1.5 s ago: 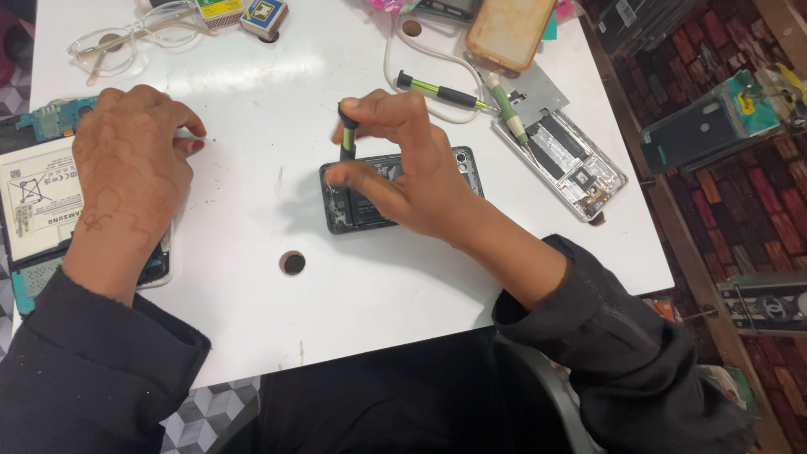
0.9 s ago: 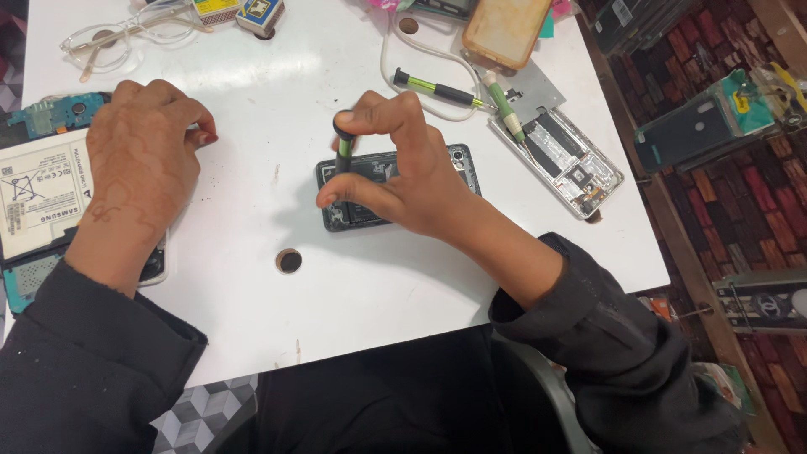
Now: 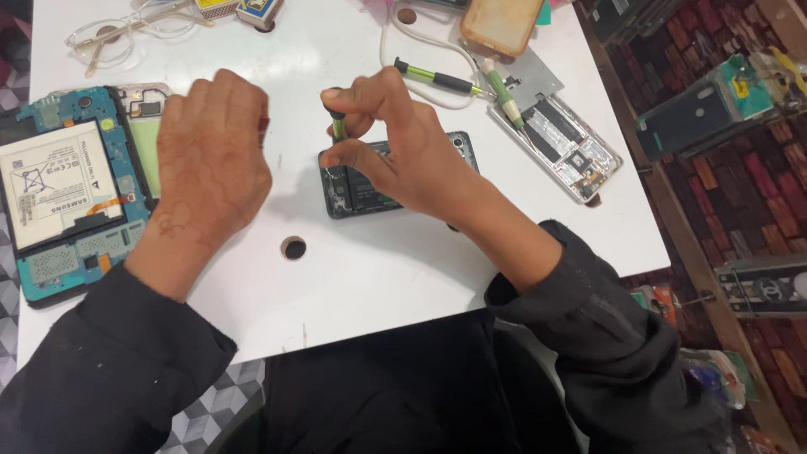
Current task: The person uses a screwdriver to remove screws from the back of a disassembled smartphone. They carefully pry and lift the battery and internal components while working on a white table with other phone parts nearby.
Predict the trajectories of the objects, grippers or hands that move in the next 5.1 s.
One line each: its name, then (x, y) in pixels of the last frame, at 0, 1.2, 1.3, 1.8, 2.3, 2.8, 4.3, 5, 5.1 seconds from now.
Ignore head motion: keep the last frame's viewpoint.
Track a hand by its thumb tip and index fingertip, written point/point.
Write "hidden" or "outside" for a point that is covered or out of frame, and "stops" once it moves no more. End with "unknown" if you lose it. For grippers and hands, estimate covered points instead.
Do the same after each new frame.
green and black screwdriver: (339, 134) (398, 80) (399, 83) (412, 84) (449, 86) (432, 115) (409, 130) stops
black smartphone with exposed back: (398, 175) (398, 175) (398, 175) (398, 175) (383, 175) (359, 173) stops
left hand: (252, 127)/(257, 126) (356, 80)/(362, 84) (361, 96)/(364, 100) (388, 132)/(377, 114) (399, 216)/(400, 162) (374, 212)/(371, 155) (366, 206)/(359, 160) stops
right hand: (320, 159)/(335, 96) (368, 98)/(363, 78) (367, 105)/(367, 87) (392, 97)/(396, 81) (438, 111)/(438, 106) (416, 140)/(414, 131) (393, 148)/(385, 134) (391, 147)/(389, 133) (390, 146)/(392, 132)

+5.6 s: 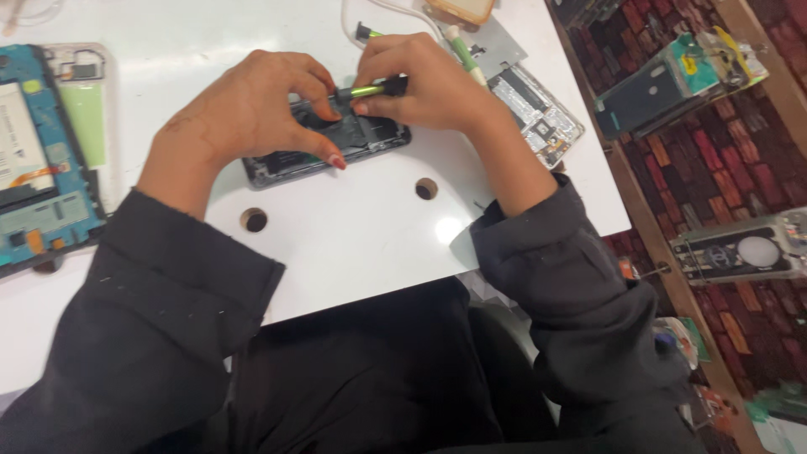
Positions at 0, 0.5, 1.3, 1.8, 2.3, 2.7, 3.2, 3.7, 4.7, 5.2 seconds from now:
green and black screwdriver: (376, 88) (369, 84) (367, 92) (361, 80) (367, 77) outside (381, 11) (372, 18) (365, 58) (365, 56)
black smartphone with exposed back: (324, 140) (323, 137) (320, 136) (319, 135) (317, 135) (320, 137) (320, 135) (321, 135) (308, 137) (308, 137)
left hand: (337, 165)/(325, 123) (335, 153)/(317, 125) (332, 155)/(312, 128) (333, 159)/(315, 128) (337, 160)/(315, 130) (343, 166)/(333, 115) (351, 166)/(342, 107) (351, 167)/(342, 109) (70, 70)/(45, 43) (122, 98)/(111, 69)
right hand: (361, 112)/(361, 94) (361, 104)/(364, 94) (365, 111)/(367, 103) (358, 105)/(363, 98) (365, 97)/(363, 98) outside (370, 19)/outside (360, 31)/outside (335, 81)/(380, 16) (346, 70)/(388, 16)

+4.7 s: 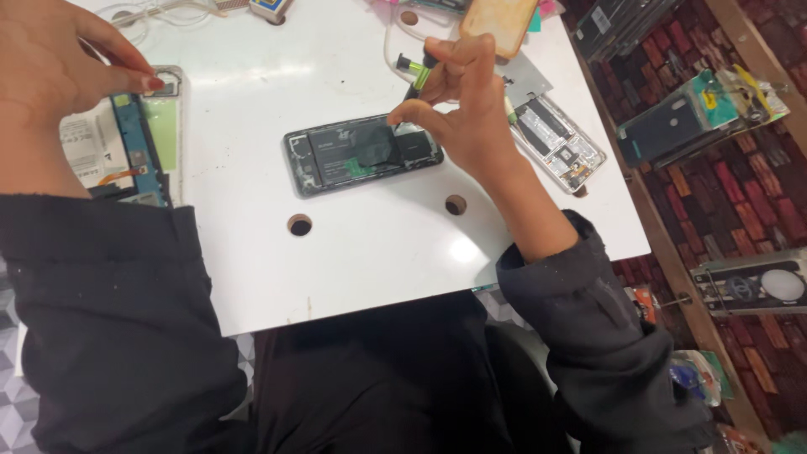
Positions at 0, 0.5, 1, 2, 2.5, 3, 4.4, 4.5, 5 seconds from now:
green and black screwdriver: (419, 82) (419, 81) (406, 82) (422, 69) (423, 68) (431, 67) (430, 130) (432, 125) (437, 107)
black smartphone with exposed back: (363, 153) (363, 153) (363, 153) (380, 142) (376, 145) stops
left hand: (160, 86)/(142, 63) (197, 111)/(190, 86) (199, 108)/(197, 88) (374, 107)/(382, 105) (388, 120)/(382, 106) (392, 121)/(387, 109) (384, 104)/(391, 101) stops
right hand: (389, 101)/(436, 47) (400, 92)/(443, 48) (383, 102)/(418, 42) (416, 97)/(446, 31) (406, 87)/(445, 26) (405, 84)/(456, 20) (401, 110)/(393, 91) (417, 113)/(395, 93) (429, 102)/(413, 89)

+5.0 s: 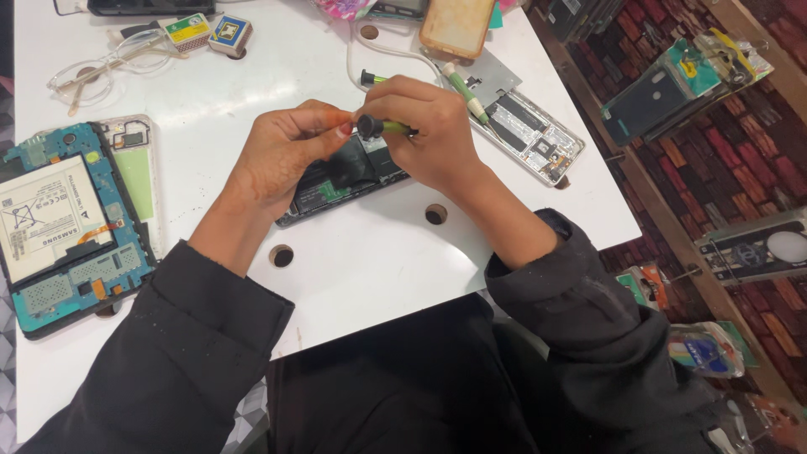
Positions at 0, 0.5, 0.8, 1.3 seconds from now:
green and black screwdriver: (397, 127) (387, 128) (360, 159) (353, 171)
left hand: (350, 136)/(354, 124) (331, 126)/(335, 116) (301, 119)/(309, 109) (276, 67)/(236, 45)
right hand: (390, 123)/(370, 114) (375, 133)/(362, 114) (347, 171)/(342, 158) (360, 167)/(351, 150)

